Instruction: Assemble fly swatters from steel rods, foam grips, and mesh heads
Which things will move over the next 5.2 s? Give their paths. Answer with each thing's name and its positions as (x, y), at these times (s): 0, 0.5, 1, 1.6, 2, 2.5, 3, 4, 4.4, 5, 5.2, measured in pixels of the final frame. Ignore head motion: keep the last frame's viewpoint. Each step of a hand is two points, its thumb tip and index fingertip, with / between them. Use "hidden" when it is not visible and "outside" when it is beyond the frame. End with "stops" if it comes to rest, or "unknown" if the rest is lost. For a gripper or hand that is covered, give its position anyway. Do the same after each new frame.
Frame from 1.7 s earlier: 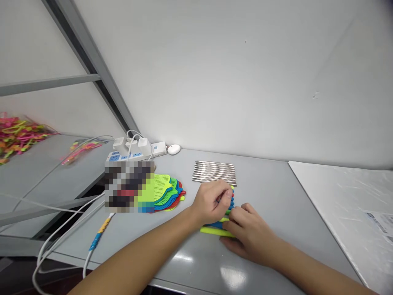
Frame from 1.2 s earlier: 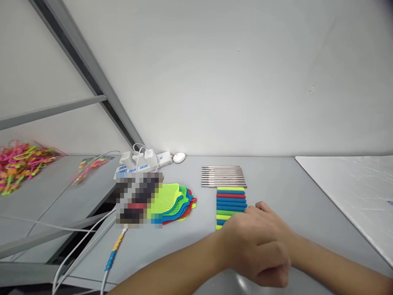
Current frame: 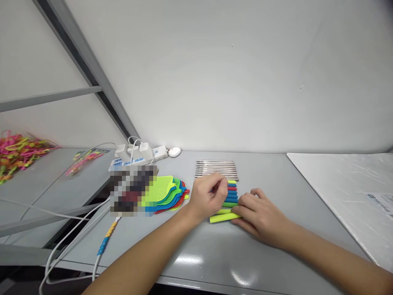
lime green foam grip: (225, 217) (246, 202) (250, 209) (243, 226) (237, 211) (228, 196) (246, 200) (242, 193) (244, 194) (271, 192) (263, 193)
telescopic steel rod: (215, 161) (215, 161) (215, 161) (215, 161) (213, 160) (273, 173) (270, 193) (270, 189) (269, 188) (318, 175) (287, 179)
left hand: (226, 183)/(227, 191) (252, 205)/(255, 210) (255, 212)/(254, 224) (267, 232)/(246, 242) (252, 212)/(238, 224) (237, 198)/(240, 198) (247, 202)/(247, 202) (242, 196)/(240, 196) (244, 198)/(244, 198) (239, 191)/(241, 177) (238, 191)/(241, 179)
right hand: (236, 219)/(235, 215) (245, 213)/(245, 216) (248, 180)/(245, 184) (198, 161)/(199, 163) (198, 156)/(200, 157) (286, 154)/(293, 148) (293, 163)/(298, 176) (294, 167)/(299, 179) (274, 177)/(264, 187) (307, 166)/(296, 181) (278, 171)/(278, 185)

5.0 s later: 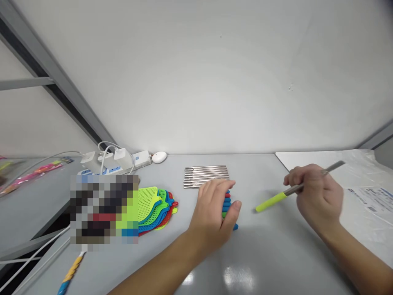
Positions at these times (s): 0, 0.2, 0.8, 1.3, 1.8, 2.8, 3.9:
lime green foam grip: (271, 202) (262, 203) (262, 203) (260, 203) (258, 207) (259, 219) hidden
telescopic steel rod: (313, 178) (283, 183) (279, 189) (279, 188) (269, 185) (268, 197) (278, 207)
lime green mesh swatter head: (139, 203) (139, 203) (139, 203) (139, 203) (139, 203) (132, 192) (233, 201)
left hand: (236, 203)/(237, 186) (235, 202)/(237, 188) (235, 203)/(239, 190) (245, 215)/(248, 204) (244, 214)/(231, 209) (115, 209)/(128, 200) (222, 202)/(212, 176)
right hand: (307, 171)/(295, 186) (276, 177)/(276, 192) (270, 183)/(271, 196) (268, 184)/(267, 196) (258, 194)/(256, 199) (257, 205)/(253, 208) (263, 212)/(263, 219)

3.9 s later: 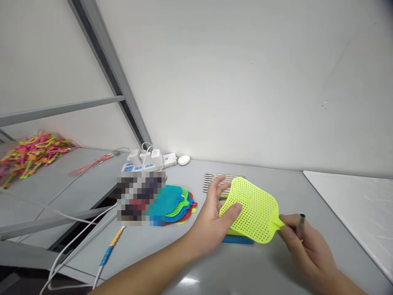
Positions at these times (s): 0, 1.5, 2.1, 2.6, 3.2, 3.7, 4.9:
lime green foam grip: hidden hidden hidden hidden hidden (296, 271) (313, 292)
telescopic steel rod: (301, 227) (271, 212) (272, 217) (269, 221) (270, 215) (267, 228) hidden
lime green mesh swatter head: (251, 210) (227, 191) (230, 207) (230, 207) (237, 178) (238, 179) (234, 194)
left hand: (240, 207)/(232, 183) (229, 194)/(229, 189) (241, 209)/(245, 202) (241, 211)/(245, 201) (232, 187)/(229, 183) (247, 208)/(249, 218) (262, 218)/(268, 228)
right hand: (283, 227)/(282, 235) (275, 217)/(270, 209) (275, 221)/(272, 215) (272, 226)/(266, 225) (271, 213)/(260, 223) (268, 226)/(260, 241) (262, 226)/(269, 251)

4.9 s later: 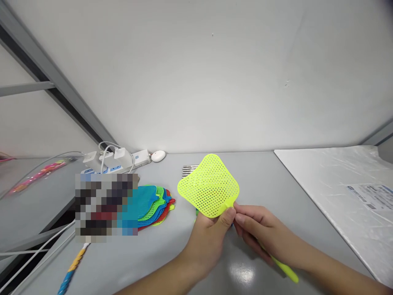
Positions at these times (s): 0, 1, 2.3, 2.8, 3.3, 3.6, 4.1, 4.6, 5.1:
lime green foam grip: (279, 264) hidden (339, 222) (324, 195) (341, 186) (336, 189) hidden hidden hidden
telescopic steel rod: hidden (213, 204) (184, 218) (157, 217) (144, 197) (147, 193) (146, 190) (142, 195) (172, 196)
lime green mesh swatter head: (209, 186) (138, 172) (13, 231) outside hidden hidden hidden hidden (40, 192)
left hand: (234, 206)/(241, 214) (229, 202)/(229, 215) (226, 209)/(216, 237) (208, 199)/(197, 230) unknown
right hand: (235, 213)/(243, 235) (240, 221)/(249, 231) (264, 223)/(267, 216) (268, 202)/(276, 206) (286, 189)/(293, 194) (280, 189)/(289, 194) (281, 188)/(288, 191) (254, 206)/(264, 207) (259, 200)/(268, 204)

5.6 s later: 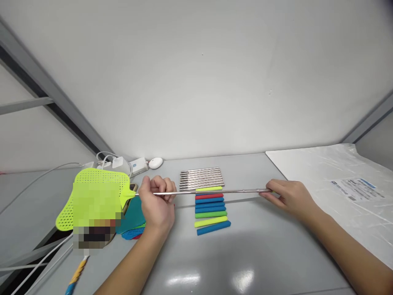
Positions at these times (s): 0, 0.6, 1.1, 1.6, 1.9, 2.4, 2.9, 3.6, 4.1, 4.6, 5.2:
lime green foam grip: hidden hidden hidden (214, 211) (204, 219) (214, 223) (280, 216) (279, 214) hidden hidden hidden
telescopic steel rod: (203, 193) (216, 199) (198, 212) (190, 205) (191, 214) (209, 217) (255, 182) (258, 183) hidden hidden hidden
lime green mesh swatter head: (94, 199) (131, 201) (147, 213) (143, 199) (153, 196) (175, 191) (242, 166) (246, 166) stops
blue foam grip: (214, 228) (214, 228) (214, 228) (214, 228) (214, 228) (214, 228) (214, 228) (216, 225) (221, 233) (252, 249) (234, 229)
telescopic steel rod: (200, 170) (200, 170) (200, 170) (200, 170) (200, 170) (200, 170) (200, 170) (200, 170) (200, 170) (199, 172) (206, 160)
left hand: (151, 176)/(161, 195) (144, 188)/(162, 187) (163, 197)/(188, 199) (158, 190)/(178, 192) (167, 192)/(189, 197) (189, 191)/(209, 198) (217, 206)/(218, 214) (225, 224)/(218, 224) (224, 237)/(218, 232) (253, 264)/(240, 249) (235, 252)/(243, 222)
right hand: (263, 192)/(273, 196) (257, 202)/(269, 205) (208, 218)/(224, 218) (220, 216)/(225, 221) (208, 223)/(218, 239) (210, 226)/(219, 239) (259, 185)/(265, 196) (259, 186)/(266, 196) (232, 179)/(238, 185) (196, 169)/(198, 171) (203, 161)/(204, 162)

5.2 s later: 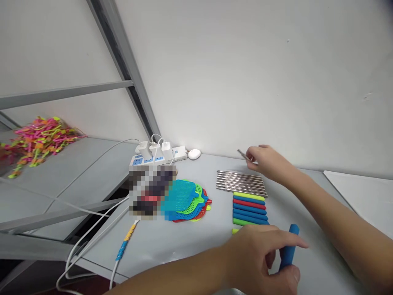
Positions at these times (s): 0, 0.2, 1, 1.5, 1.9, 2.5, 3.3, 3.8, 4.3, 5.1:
blue foam grip: (289, 250) (298, 255) (258, 218) (271, 241) (297, 232) (295, 225) hidden hidden hidden hidden
telescopic steel rod: (253, 161) (308, 161) outside (350, 216) (354, 211) (340, 211) (344, 232) (329, 261) (323, 262) (351, 236)
blue mesh swatter head: (179, 195) (179, 195) (179, 195) (179, 195) (179, 195) (179, 195) (179, 195) (182, 197) (192, 184) (283, 196)
left hand: (302, 282)/(313, 249) outside/(306, 233) (272, 225)/(273, 225) (288, 251)/(280, 251) (288, 249)/(299, 228) (263, 234)/(268, 203) (257, 216)/(255, 199) (192, 216)/(191, 199) (195, 202)/(212, 197) (297, 228)/(258, 176)
right hand: (249, 161)/(249, 162) (291, 165)/(293, 162) (377, 210)/outside (330, 221)/(324, 221) (328, 213)/(323, 217) (321, 207)/(314, 221) (318, 226)/(310, 235) (304, 246)/(295, 247) (302, 245)/(293, 245) (314, 228)/(319, 222)

